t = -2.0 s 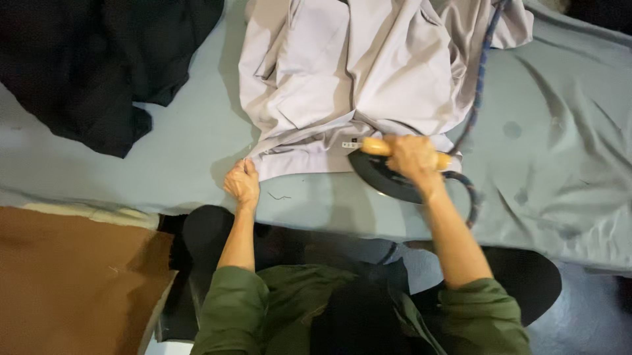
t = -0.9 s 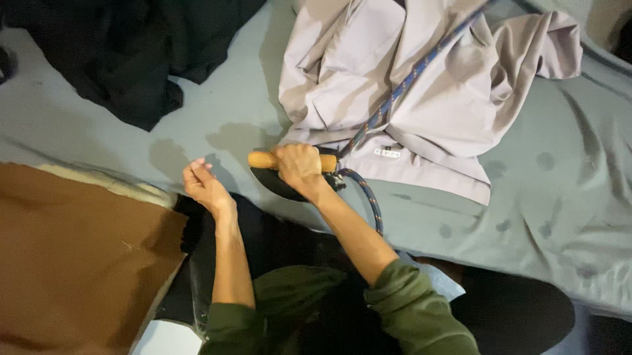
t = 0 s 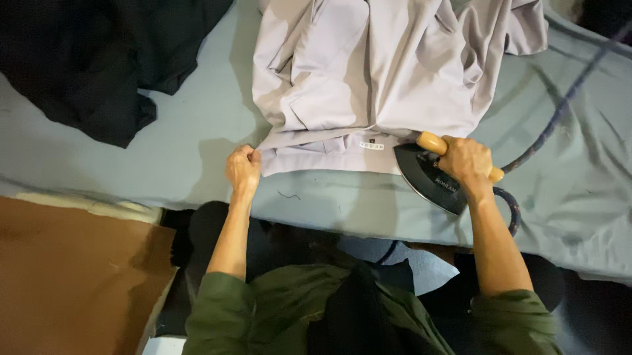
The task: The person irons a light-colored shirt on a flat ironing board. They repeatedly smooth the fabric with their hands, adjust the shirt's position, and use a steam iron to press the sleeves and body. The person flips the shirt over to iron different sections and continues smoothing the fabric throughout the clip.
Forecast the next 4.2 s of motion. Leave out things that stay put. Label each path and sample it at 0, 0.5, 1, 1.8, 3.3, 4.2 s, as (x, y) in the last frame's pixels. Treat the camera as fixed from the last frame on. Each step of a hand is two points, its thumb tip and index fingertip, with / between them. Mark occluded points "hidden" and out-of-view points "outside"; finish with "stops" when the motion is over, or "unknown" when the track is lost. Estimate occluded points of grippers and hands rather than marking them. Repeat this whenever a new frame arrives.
light lavender shirt: (375, 84) (336, 87) (335, 88) (373, 80) (360, 87) (356, 82)
steam iron with wooden handle: (442, 175) (308, 173) (280, 172) (515, 176) (367, 164) (323, 156)
left hand: (258, 151)/(254, 156) (233, 148)/(229, 155) (202, 140)/(204, 145) (281, 150)/(265, 149) (239, 147)/(237, 156) (234, 144)/(228, 158)
right hand: (446, 155)/(441, 144) (311, 160)/(304, 153) (280, 160)/(276, 155) (536, 170)/(536, 161) (367, 153)/(359, 142) (314, 148)/(309, 144)

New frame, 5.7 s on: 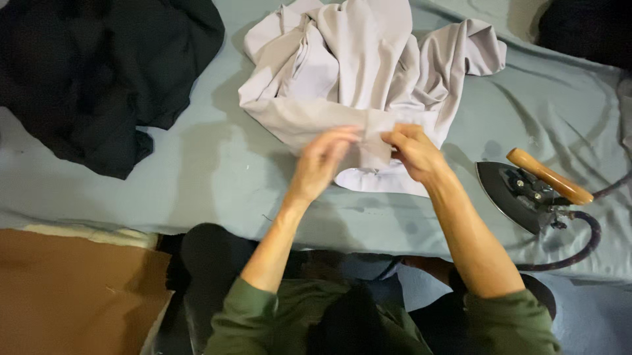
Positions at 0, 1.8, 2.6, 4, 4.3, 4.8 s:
light lavender shirt: (360, 89) (356, 93) (350, 113) (342, 84) (347, 88) (368, 129)
steam iron with wooden handle: (523, 192) (523, 192) (508, 184) (453, 180) (536, 172) (535, 168)
left hand: (339, 148)/(349, 147) (263, 144)/(252, 142) (259, 186)/(256, 187) (245, 149)/(244, 149) (354, 87)/(334, 86) (394, 296)/(390, 291)
right hand: (385, 131)/(385, 140) (449, 168)/(459, 168) (524, 178)/(526, 162) (462, 173)/(453, 156) (541, 176)/(547, 135) (436, 80)/(434, 74)

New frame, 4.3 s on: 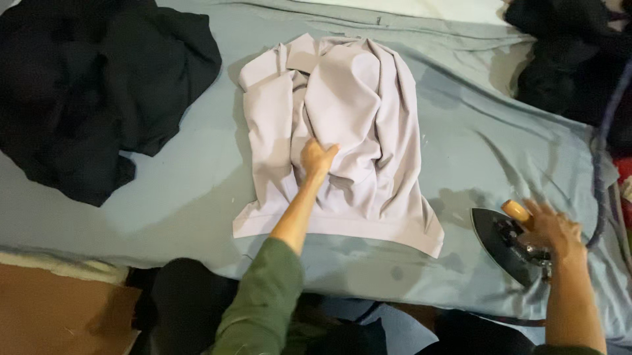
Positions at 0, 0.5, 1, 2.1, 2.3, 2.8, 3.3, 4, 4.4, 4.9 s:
light lavender shirt: (334, 143) (351, 191) (335, 182) (167, 157) (170, 152) (173, 151) (178, 162) (184, 167) (192, 167) (189, 170)
steam iron with wooden handle: (513, 242) (511, 257) (511, 257) (511, 257) (511, 257) (511, 257) (511, 257) (511, 257) (511, 257) (506, 246)
left hand: (341, 142)/(321, 139) outside (310, 302)/(309, 305) (192, 211)/(187, 203) (236, 226)/(231, 203) (191, 210)/(186, 207) (204, 232)/(196, 211) (319, 235)/(323, 218) (348, 243)/(346, 217) (383, 260)/(387, 234)
right hand: (518, 242)/(524, 202) (418, 151)/(417, 144) (343, 101)/(354, 112) (465, 220)/(466, 221) (434, 202)/(444, 179) (475, 221)/(479, 223) (437, 253)/(449, 243) (425, 249)/(444, 245) (448, 227)/(445, 223) (516, 230)/(514, 211)

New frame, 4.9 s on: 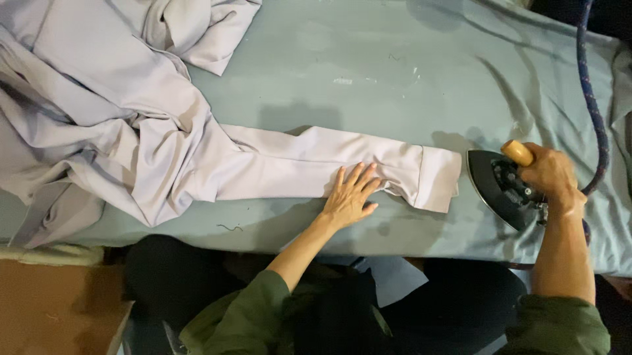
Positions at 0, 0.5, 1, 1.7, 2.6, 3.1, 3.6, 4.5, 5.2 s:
light lavender shirt: (158, 128) (158, 128) (158, 128) (156, 131) (169, 127) (148, 130) (153, 134) (174, 136) (166, 139)
steam iron with wooden handle: (509, 185) (433, 188) (337, 167) (261, 168) (532, 205) (532, 205) (515, 194) (490, 200) (423, 188)
left hand: (375, 206)/(379, 179) (353, 186)/(348, 163) (231, 173)/(213, 143) (186, 209)/(185, 205) (206, 202)/(180, 196) (114, 187)/(106, 188) (236, 170)/(229, 160) (391, 217)/(395, 207) (328, 176)/(323, 165)
right hand: (520, 163)/(519, 142) (434, 171)/(429, 156) (345, 151)/(334, 138) (268, 148)/(257, 137) (438, 214)/(443, 194) (479, 120)/(479, 107) (523, 176)/(527, 148) (511, 205)/(509, 180) (427, 168)/(420, 156)

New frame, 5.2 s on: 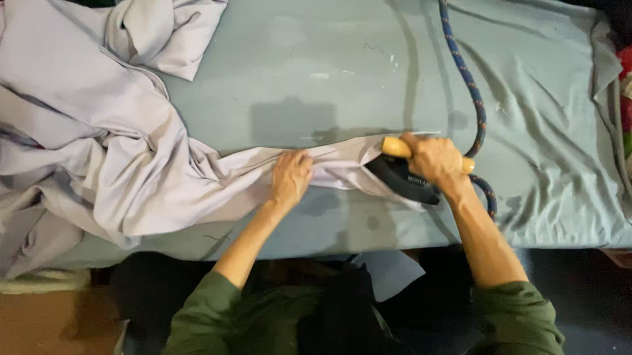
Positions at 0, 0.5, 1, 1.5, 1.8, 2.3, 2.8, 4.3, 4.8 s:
light lavender shirt: (143, 148) (144, 143) (137, 136) (133, 140) (126, 140) (102, 144) (159, 177) (94, 109) (137, 126)
steam iron with wooden handle: (410, 174) (417, 106) (434, 107) (408, 79) (482, 121) (502, 129) stops
left hand: (315, 171)/(309, 159) (318, 115)/(310, 117) (304, 150)/(289, 129) (215, 225)/(217, 217) (165, 224)/(158, 219) outside (96, 206)/(85, 198) outside (34, 212)/(38, 207)
right hand: (413, 152)/(405, 141) (431, 98)/(433, 84) (449, 90)/(447, 77) (419, 63)/(419, 58) (495, 98)/(503, 81) (446, 101)/(450, 104) (480, 167)/(483, 162) (555, 50)/(555, 56) (440, 168)/(449, 164)

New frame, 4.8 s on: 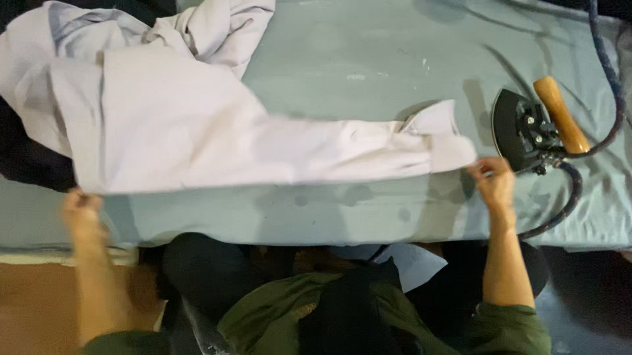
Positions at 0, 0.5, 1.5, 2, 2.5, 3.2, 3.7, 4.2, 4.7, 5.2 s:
light lavender shirt: (188, 118) (185, 129) (207, 135) (202, 138) (199, 141) (208, 138) stops
steam iron with wooden handle: (530, 128) (530, 128) (530, 128) (530, 128) (530, 128) (530, 128) (533, 126) (559, 144) (473, 164) (476, 157)
left hand: (93, 193)/(95, 189) (221, 187)/(213, 156) (437, 135)/(438, 135) (427, 164)/(429, 151) (380, 150)/(381, 140) (403, 177)/(409, 153) (399, 197)/(398, 172) (297, 159)/(296, 139) (276, 161)/(263, 134) (269, 154)/(257, 129)
right hand: (469, 166)/(478, 163) (465, 159)/(468, 151) (460, 179)/(464, 171) (458, 163)/(467, 170) (450, 144)/(463, 147) (454, 160)/(456, 149) (542, 107)/(552, 78) (584, 135)/(605, 124) (487, 142)/(488, 122) (486, 133)/(486, 121)

